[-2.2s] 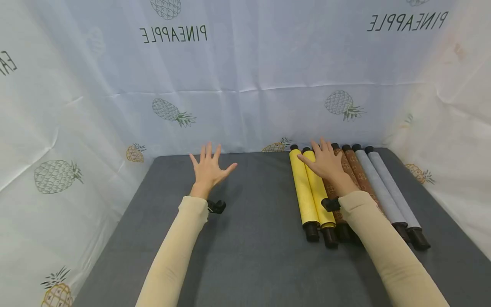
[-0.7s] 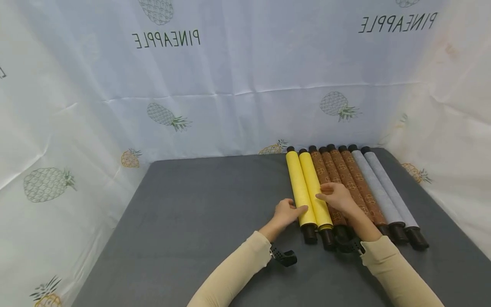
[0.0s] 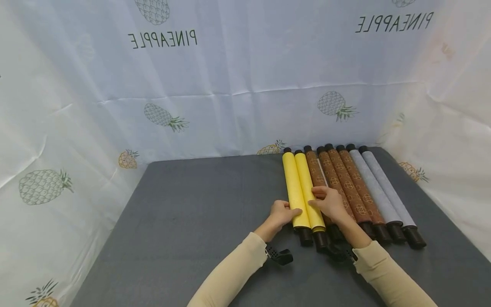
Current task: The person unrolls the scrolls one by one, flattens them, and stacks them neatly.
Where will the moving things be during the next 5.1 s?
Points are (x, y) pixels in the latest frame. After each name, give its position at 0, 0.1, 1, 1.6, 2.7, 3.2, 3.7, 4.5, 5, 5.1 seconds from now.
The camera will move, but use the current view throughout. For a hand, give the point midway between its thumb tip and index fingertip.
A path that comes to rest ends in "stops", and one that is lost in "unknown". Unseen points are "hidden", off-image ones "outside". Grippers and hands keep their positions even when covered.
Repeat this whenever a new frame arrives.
yellow scroll with black ends: (302, 194) (300, 193) (277, 195) (265, 196) (263, 197) (263, 197) (263, 197) (261, 197) stops
left hand: (301, 214) (300, 214) (276, 216) (262, 216) (252, 206) (253, 208) (249, 210) (238, 210) (233, 210) (232, 210)
right hand: (313, 197) (312, 197) (287, 200) (276, 201) (284, 201) (284, 201) (287, 201) stops

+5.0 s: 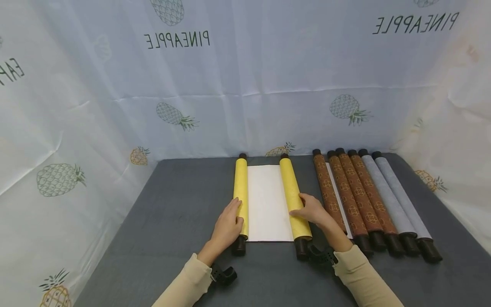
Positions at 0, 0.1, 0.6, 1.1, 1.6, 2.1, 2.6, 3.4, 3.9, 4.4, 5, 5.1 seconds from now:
yellow scroll with black ends: (267, 200) (266, 201) (263, 201) (263, 201) (262, 200) (263, 201) (262, 201) (262, 201) (262, 201) (260, 201) stops
left hand: (239, 211) (239, 211) (236, 212) (229, 212) (222, 211) (223, 211) (220, 212) (218, 211) (216, 215) (207, 213) (202, 212) (202, 211)
right hand: (296, 206) (296, 206) (298, 206) (301, 205) (305, 205) (309, 204) (310, 206) (309, 209) (307, 213) (311, 212) stops

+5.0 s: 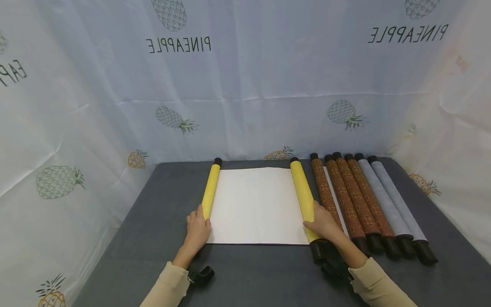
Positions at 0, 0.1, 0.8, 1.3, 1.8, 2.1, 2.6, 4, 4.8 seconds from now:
yellow scroll with black ends: (256, 204) (256, 204) (255, 204) (254, 204) (253, 204) (253, 204) (251, 204) (245, 204) (241, 204)
left hand: (202, 214) (202, 214) (200, 213) (199, 213) (196, 215) (193, 216) (188, 213) (175, 216) (169, 217)

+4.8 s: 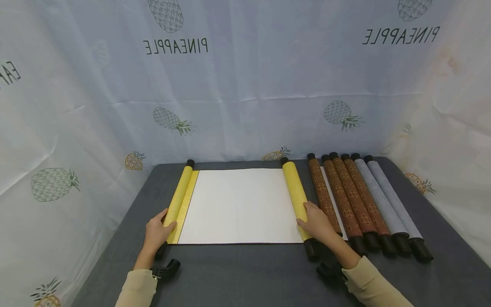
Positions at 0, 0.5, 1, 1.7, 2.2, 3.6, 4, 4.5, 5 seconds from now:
left hand: (166, 218) (166, 219) (161, 219) (155, 219) (150, 219) (149, 219) stops
right hand: (304, 214) (308, 215) (310, 214) (307, 213) (303, 218) (314, 216) stops

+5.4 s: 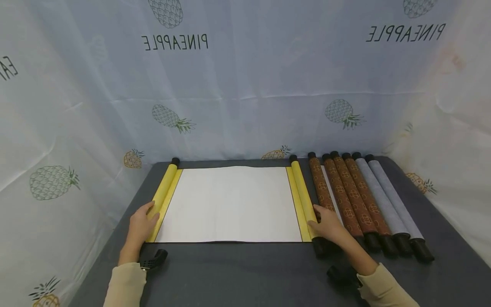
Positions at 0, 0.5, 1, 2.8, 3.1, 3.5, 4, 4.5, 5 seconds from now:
brown patterned scroll with black ends: (334, 198) (334, 198) (334, 198) (333, 196) (332, 196) (332, 197) (331, 199) (326, 192) (309, 185)
left hand: (151, 211) (195, 204) (257, 210) (346, 223) (341, 219) (337, 220) (339, 225) (329, 220) (307, 213)
right hand: (314, 216) (325, 210) (350, 204) (355, 207) (351, 209) (351, 213) (349, 214) (342, 212) (319, 206)

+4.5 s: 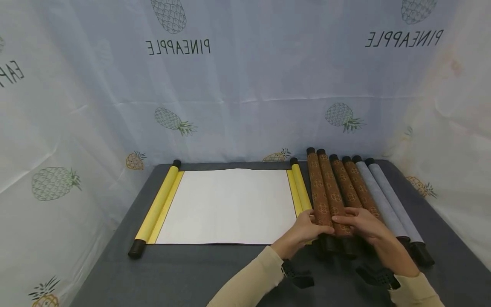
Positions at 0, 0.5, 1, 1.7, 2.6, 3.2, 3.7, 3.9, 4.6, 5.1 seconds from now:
brown patterned scroll with black ends: (326, 194) (309, 187) (280, 187) (268, 189) (270, 184) (272, 182) stops
left hand: (329, 222) (307, 215) (275, 218) (260, 213) (262, 213) (263, 213) (262, 212) (260, 212) (258, 210) (256, 208)
right hand: (342, 214) (319, 208) (285, 210) (280, 207) (279, 207) (283, 204) (283, 206) (283, 206) (288, 202) (292, 203)

